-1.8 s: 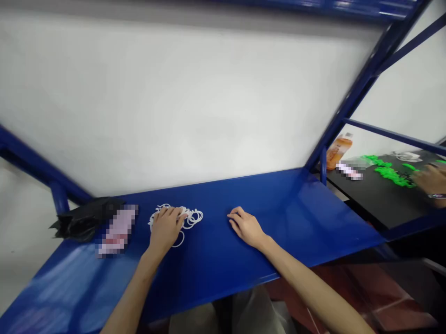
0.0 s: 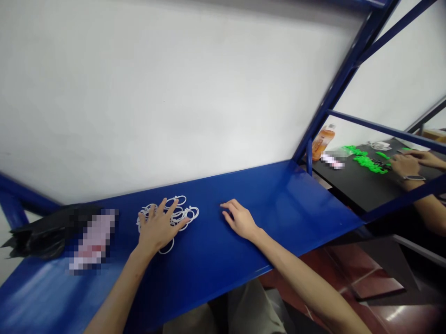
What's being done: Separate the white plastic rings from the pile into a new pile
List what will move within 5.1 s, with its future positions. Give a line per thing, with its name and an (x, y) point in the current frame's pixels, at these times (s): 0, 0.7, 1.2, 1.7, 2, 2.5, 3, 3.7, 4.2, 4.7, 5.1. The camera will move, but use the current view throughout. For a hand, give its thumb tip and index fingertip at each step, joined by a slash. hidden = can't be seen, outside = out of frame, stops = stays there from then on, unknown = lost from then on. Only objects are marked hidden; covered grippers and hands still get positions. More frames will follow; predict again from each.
pile of white plastic rings: (169, 218) (171, 218) (177, 212) (180, 216) (183, 218) (181, 219) (185, 220) (184, 217) stops
left hand: (187, 218)/(176, 201) (183, 224)/(174, 210) (184, 216)/(178, 207) (175, 210)/(166, 202) (171, 209)/(168, 204) (170, 205)/(171, 203) (186, 211)/(179, 197) (182, 216)/(178, 204) (191, 218)/(179, 200) (178, 217)/(177, 215) (175, 222)/(183, 216)
right hand: (226, 211)/(221, 205) (240, 207)/(243, 196) (242, 208)/(243, 199) stops

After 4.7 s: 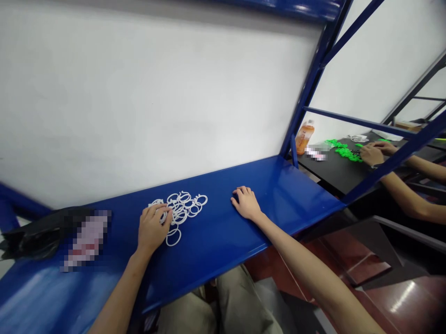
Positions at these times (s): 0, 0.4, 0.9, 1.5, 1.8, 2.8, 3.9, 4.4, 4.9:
pile of white plastic rings: (178, 211) (177, 211) (177, 207) (173, 209) (171, 211) stops
white plastic ring: hidden hidden (202, 198) (205, 202) (206, 200) (196, 213) (224, 192) (228, 193) (228, 193)
left hand: (171, 212)/(171, 210) (168, 217)/(176, 211) (185, 218)/(185, 217) (191, 216)/(190, 212) (201, 208)/(200, 205) (192, 209)/(199, 208) (199, 212)/(200, 210) (198, 213)/(198, 213) (196, 208)/(197, 205)
right hand: (233, 198)/(234, 194) (233, 198)/(234, 194) (212, 197)/(205, 193) (209, 204)/(208, 203) (211, 201)/(209, 200) (200, 211)/(202, 212) (227, 186)/(223, 186) (209, 202)/(212, 201) (205, 204)/(204, 203)

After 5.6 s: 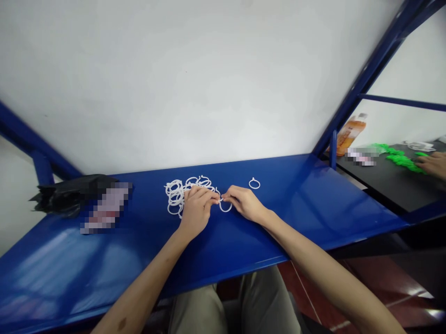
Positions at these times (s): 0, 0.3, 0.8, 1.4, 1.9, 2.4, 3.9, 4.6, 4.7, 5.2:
white plastic ring: (225, 204) (229, 195) (254, 178) (251, 178) (251, 178) (251, 178) (251, 178) hidden hidden hidden
white plastic ring: hidden hidden (218, 196) (228, 197) (233, 197) (228, 204) (256, 179) (252, 179) stops
white plastic ring: hidden hidden hidden hidden (219, 197) (219, 197) (222, 199) (228, 200) (229, 200) (229, 208)
left hand: (214, 198)/(219, 202) (217, 197)/(218, 196) (218, 198)/(219, 200) (222, 203)/(223, 199) (218, 203)/(217, 202) (219, 200)/(221, 199) (221, 203)/(221, 205) (225, 206)/(229, 202) (225, 204)/(228, 194) (219, 200)/(223, 204)
right hand: (226, 197)/(223, 202) (231, 189)/(227, 190) (253, 176)/(254, 177) (231, 190)/(227, 191) (233, 190)/(232, 191) (227, 197)/(226, 200) (257, 176)/(254, 175) (227, 195)/(225, 194) (228, 195)/(226, 193) (227, 200)/(225, 205)

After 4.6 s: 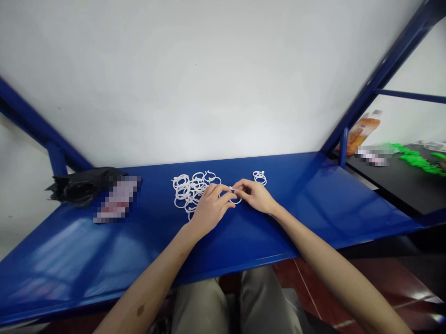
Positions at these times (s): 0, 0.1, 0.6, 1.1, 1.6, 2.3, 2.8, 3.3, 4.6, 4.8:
white plastic ring: (236, 196) (236, 196) (236, 203) (239, 192) (260, 175) (262, 175) (262, 175) (262, 175) hidden hidden
white plastic ring: hidden hidden hidden hidden (224, 186) (232, 190) (235, 198) (235, 205) (260, 177) (263, 173)
white plastic ring: hidden hidden hidden hidden hidden hidden hidden hidden (228, 206) (228, 195)
left hand: (232, 201)/(236, 198) (232, 199)/(235, 189) (226, 195)/(230, 200) (226, 194)/(225, 189) (229, 199)/(227, 192) (231, 200)/(232, 202) (228, 196)/(228, 192) (225, 198)/(225, 206) (222, 198)/(222, 198) (222, 192)/(219, 193)
right hand: (235, 191)/(232, 190) (235, 191)/(233, 189) (234, 196)/(232, 201) (238, 185)/(235, 188) (265, 171)/(262, 171) (233, 189)/(232, 188) (232, 192)/(231, 194) (232, 196)/(229, 202) (252, 173)/(250, 173) (230, 196)/(230, 189)

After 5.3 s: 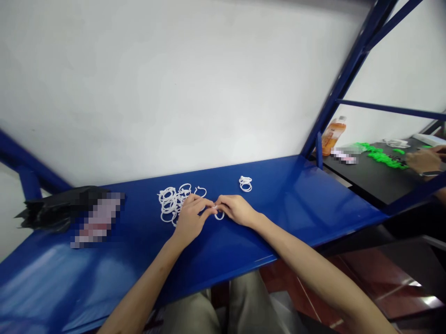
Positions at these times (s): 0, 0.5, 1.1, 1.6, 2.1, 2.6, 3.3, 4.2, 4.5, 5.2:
white plastic ring: (219, 213) (222, 204) (250, 182) (247, 181) (247, 181) (247, 181) hidden hidden hidden hidden
white plastic ring: hidden hidden (211, 205) (213, 204) (214, 201) (219, 209) (232, 190) (239, 184) stops
white plastic ring: (200, 192) (200, 192) (200, 192) (200, 192) (200, 192) (200, 192) (201, 193) (208, 199) (217, 202) (220, 214)
left hand: (214, 206)/(213, 210) (212, 205)/(208, 203) (212, 210)/(211, 211) (215, 209)/(214, 213) (214, 208)/(214, 210) (211, 205)/(214, 205) (207, 202)/(207, 193) (209, 203)/(210, 204) (215, 206)/(217, 200) (213, 206)/(214, 212)
right hand: (217, 206)/(216, 210) (221, 198)/(219, 198) (255, 181)/(255, 181) (256, 180)/(256, 179) (221, 197)/(220, 193) (219, 202)/(217, 205) (234, 185)/(231, 185) (243, 181)/(240, 179) (220, 199)/(217, 200) (218, 207)/(214, 211)

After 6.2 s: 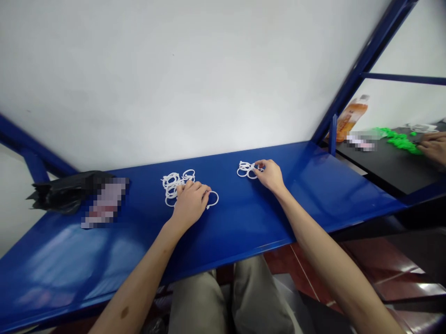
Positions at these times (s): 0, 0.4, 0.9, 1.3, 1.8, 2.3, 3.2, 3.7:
white plastic ring: (212, 199) (214, 195) (214, 189) (223, 195) (223, 204) (257, 168) stops
white plastic ring: hidden hidden hidden hidden hidden (201, 189) (216, 190) (219, 190)
left hand: (208, 192)/(210, 192) (210, 188)/(210, 190) (206, 182)/(211, 181) (215, 188)/(216, 187) (213, 192)/(218, 200) (209, 193)/(204, 191) (218, 196)/(220, 185) (213, 192)/(217, 190)
right hand: (255, 169)/(254, 164) (252, 168)/(252, 162) (220, 192)/(213, 189) (223, 188)/(222, 190) (222, 199)/(221, 204) (256, 165)/(253, 165) (229, 184)/(224, 184) (232, 175)/(233, 177)

